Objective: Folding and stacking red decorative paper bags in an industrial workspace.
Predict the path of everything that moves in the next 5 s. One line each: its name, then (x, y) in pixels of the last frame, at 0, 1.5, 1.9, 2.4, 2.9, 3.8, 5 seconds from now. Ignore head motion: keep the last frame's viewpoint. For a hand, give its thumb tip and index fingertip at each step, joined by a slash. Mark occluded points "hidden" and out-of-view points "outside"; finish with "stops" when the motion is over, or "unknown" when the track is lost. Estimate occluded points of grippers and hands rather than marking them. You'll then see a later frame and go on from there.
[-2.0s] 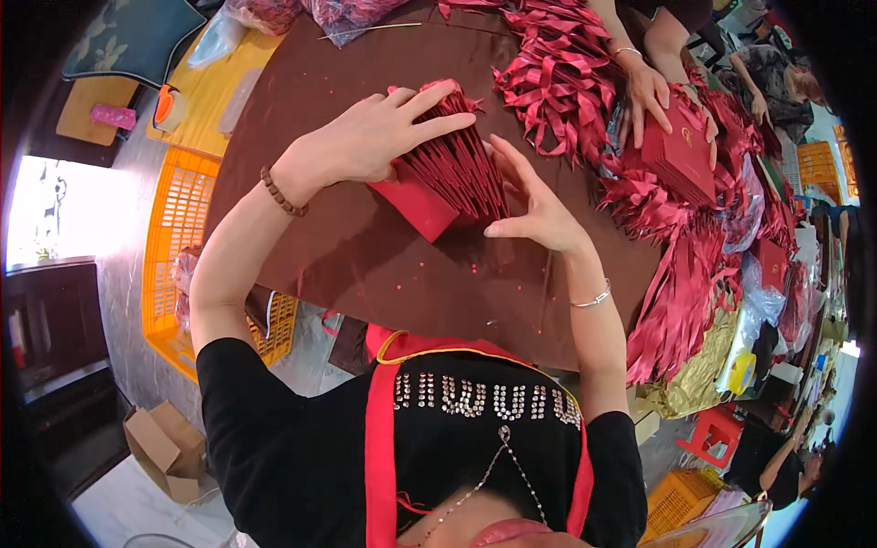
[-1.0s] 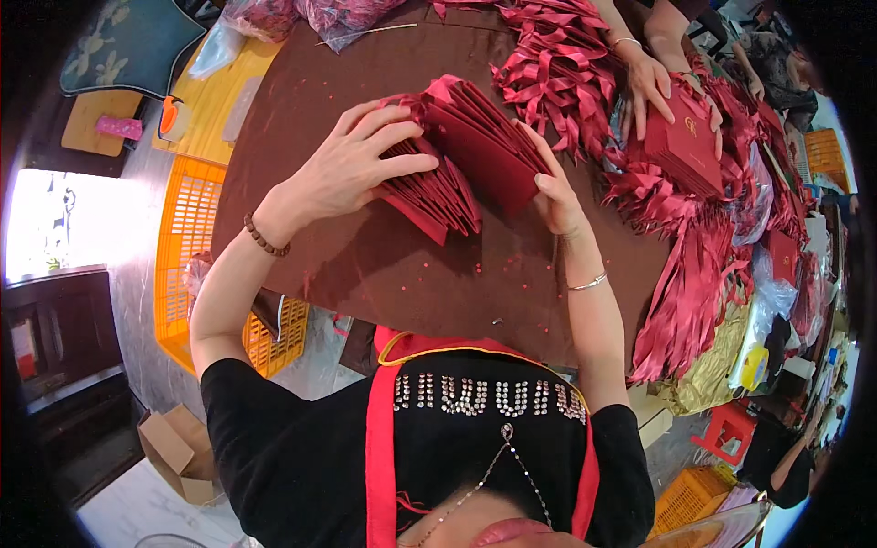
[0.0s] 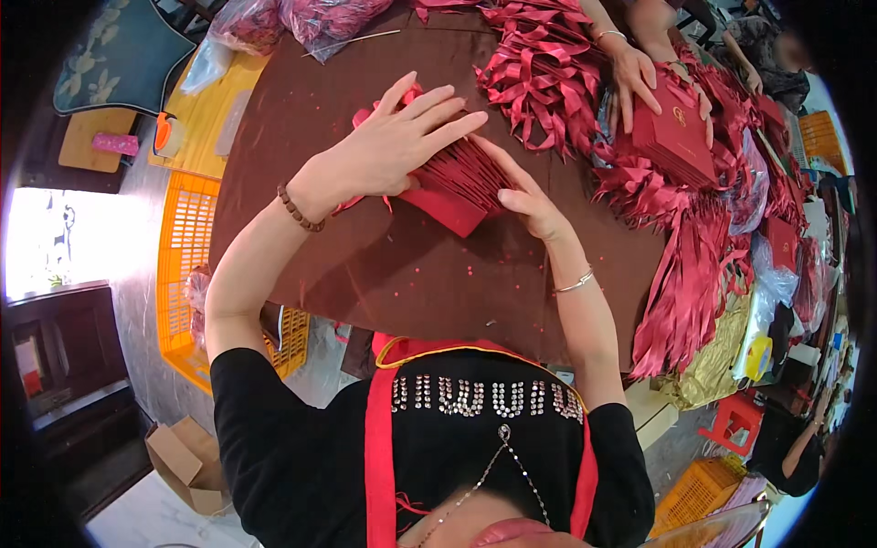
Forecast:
stack of red paper bags with ribbon handles: (449, 178) (446, 176) (434, 163) (460, 161) (494, 178) (477, 180) (484, 171)
left hand: (412, 173)/(476, 119) (422, 193)/(475, 115) (389, 226)/(370, 104) (430, 222)/(414, 103) (473, 189)/(453, 108) (351, 170)/(338, 78) (450, 203)/(456, 152)
right hand: (502, 193)/(474, 137) (444, 208)/(499, 137) (460, 202)/(489, 142) (479, 199)/(503, 140) (521, 187)/(545, 145) (498, 211)/(528, 150) (501, 221)/(558, 142)

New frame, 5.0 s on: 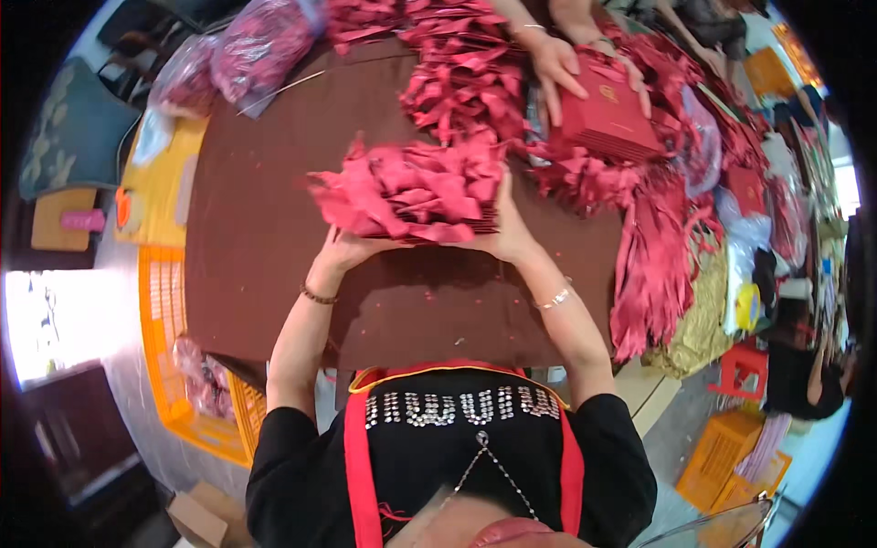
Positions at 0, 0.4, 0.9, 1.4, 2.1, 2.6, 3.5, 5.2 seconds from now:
stack of red paper bags with ribbon handles: (418, 199) (418, 190) (427, 185) (439, 183) (460, 197) (434, 202) (409, 222) (409, 212)
left hand: (392, 237)/(390, 185) (399, 240)/(381, 189) (408, 245)/(399, 204) (421, 240)/(414, 211) (442, 251)/(416, 208) (418, 267)/(419, 225) (354, 227)/(378, 199) (369, 241)/(383, 198)
right hand: (444, 244)/(486, 152) (444, 218)/(463, 168) (453, 225)/(483, 153) (463, 228)/(469, 176) (465, 221)/(498, 171) (480, 225)/(486, 186) (433, 254)/(463, 174) (438, 246)/(459, 161)

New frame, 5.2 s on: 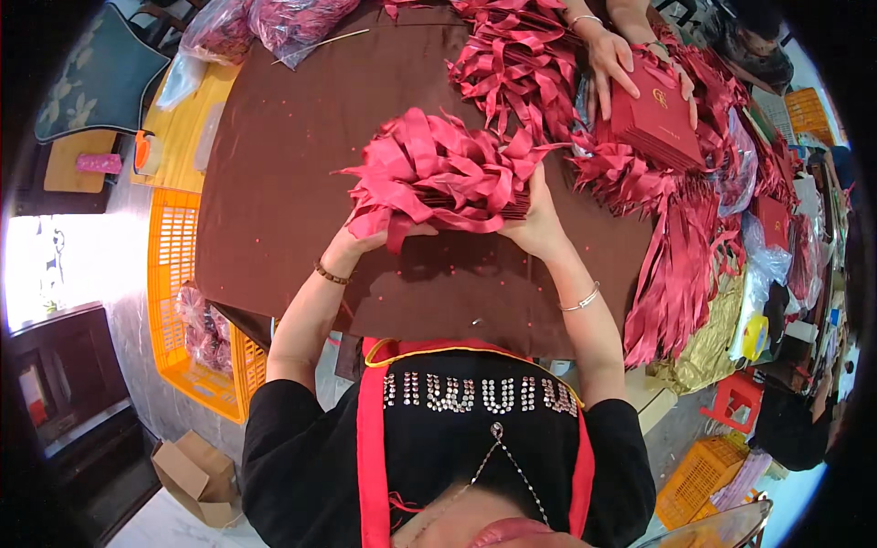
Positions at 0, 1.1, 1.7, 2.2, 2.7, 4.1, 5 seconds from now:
stack of red paper bags with ribbon handles: (449, 181) (454, 179) (466, 184) (468, 179) (481, 164) (463, 178) (474, 187)
left hand: (404, 204)/(424, 162) (429, 190)/(435, 156) (401, 181)/(422, 164) (396, 176)/(418, 169) (415, 113)/(456, 126) (445, 222)/(395, 145) (448, 208)/(431, 168)
right hand: (474, 220)/(508, 138) (529, 180)/(532, 144) (489, 221)/(519, 150) (501, 195)/(500, 165) (511, 164)/(487, 153) (552, 146)/(493, 129) (558, 156)/(509, 137)

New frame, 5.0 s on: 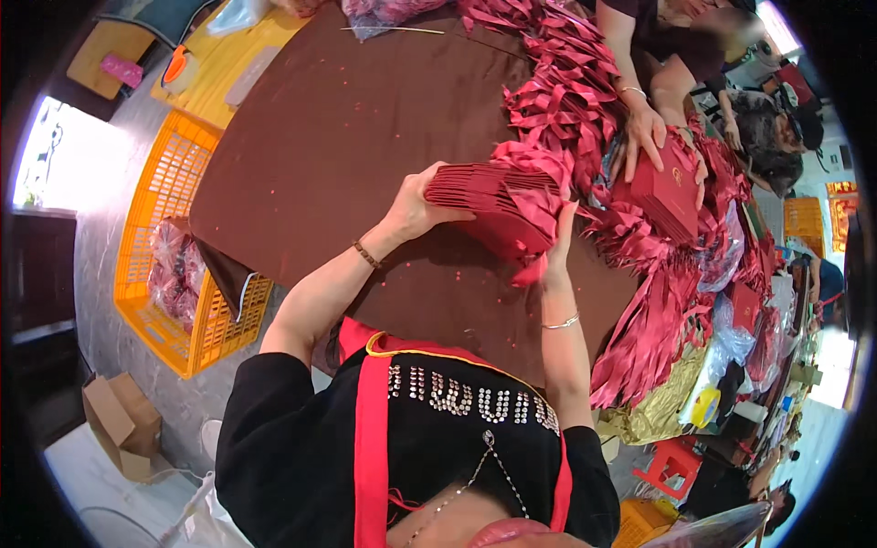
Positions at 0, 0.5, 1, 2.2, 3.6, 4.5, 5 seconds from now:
stack of red paper bags with ribbon handles: (499, 205) (481, 197) (488, 197) (495, 211) (487, 217) (480, 220) (491, 222)
left hand: (470, 218)/(465, 176) (464, 204)/(460, 172) (468, 210)/(461, 173) (478, 231)/(457, 150) (463, 228)/(451, 171) (463, 232)/(456, 179) (466, 228)/(456, 179)
right hand: (581, 199)/(540, 171) (497, 215)/(505, 166) (511, 219)/(528, 145) (500, 240)/(580, 182) (510, 284)/(517, 234) (535, 255)/(514, 242) (567, 298)/(553, 276)

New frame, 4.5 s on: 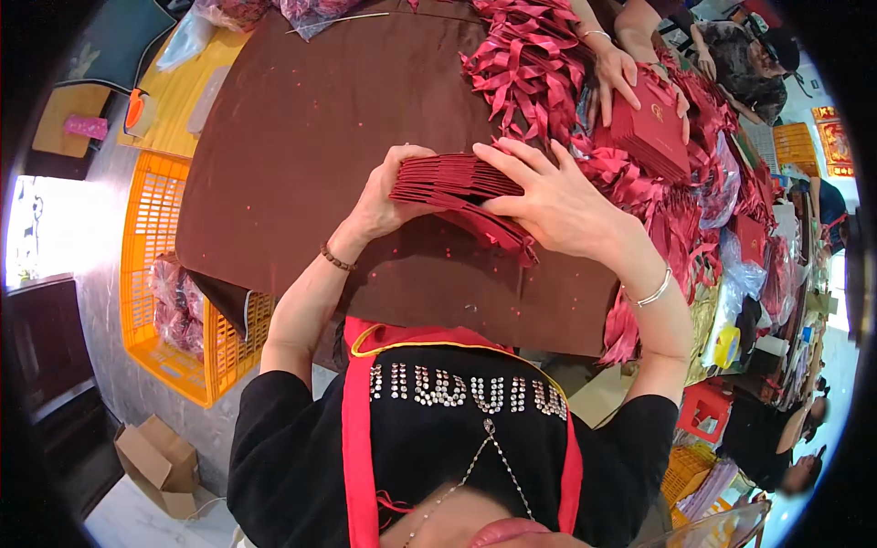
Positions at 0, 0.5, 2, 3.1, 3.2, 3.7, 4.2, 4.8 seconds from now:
stack of red paper bags with ribbon handles: (459, 192) (472, 192) (451, 174) (479, 165) (478, 166) (481, 170) (478, 170) (477, 164)
left hand: (445, 207)/(427, 155) (447, 202)/(427, 154) (435, 174)/(421, 130) (442, 166)/(445, 139) (442, 166)/(446, 139) (448, 173)/(444, 137) (445, 178)/(443, 140) (448, 184)/(441, 139)
right hand: (523, 218)/(498, 208) (566, 258)/(547, 237) (479, 198)/(501, 154) (528, 229)/(508, 218) (526, 226)/(507, 216) (549, 227)/(540, 220) (587, 240)/(592, 215) (493, 212)/(563, 124)

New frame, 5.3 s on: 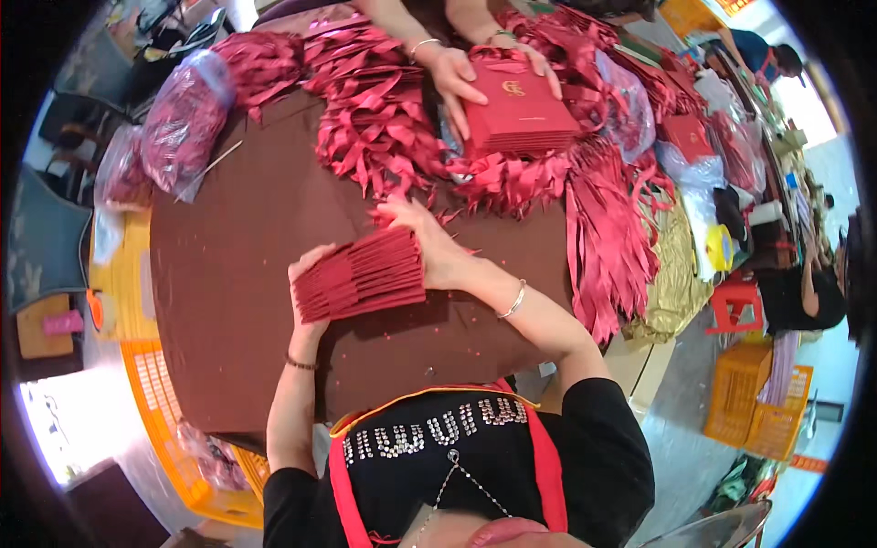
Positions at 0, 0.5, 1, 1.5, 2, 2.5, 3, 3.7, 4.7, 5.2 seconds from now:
stack of red paper bags with ribbon handles: (362, 274) (366, 241) (413, 207) (471, 230) (404, 251) (371, 255) (371, 252) (520, 69) (518, 66) (512, 75)
left hand: (330, 269)/(322, 250) (331, 246)/(326, 230) (395, 205)/(398, 146) (456, 231)/(462, 182) (383, 323)/(293, 180) (363, 285)/(333, 250) (361, 289)/(332, 257) (490, 62)/(489, 55) (489, 65)/(479, 52) (495, 73)/(467, 80)
right hand: (391, 277)/(389, 223) (395, 246)/(399, 197) (436, 234)/(431, 196) (483, 242)/(498, 174) (427, 272)/(448, 222) (375, 273)/(385, 220) (378, 278)/(375, 240) (535, 66)/(524, 59) (552, 59)/(537, 61) (551, 74)/(550, 70)

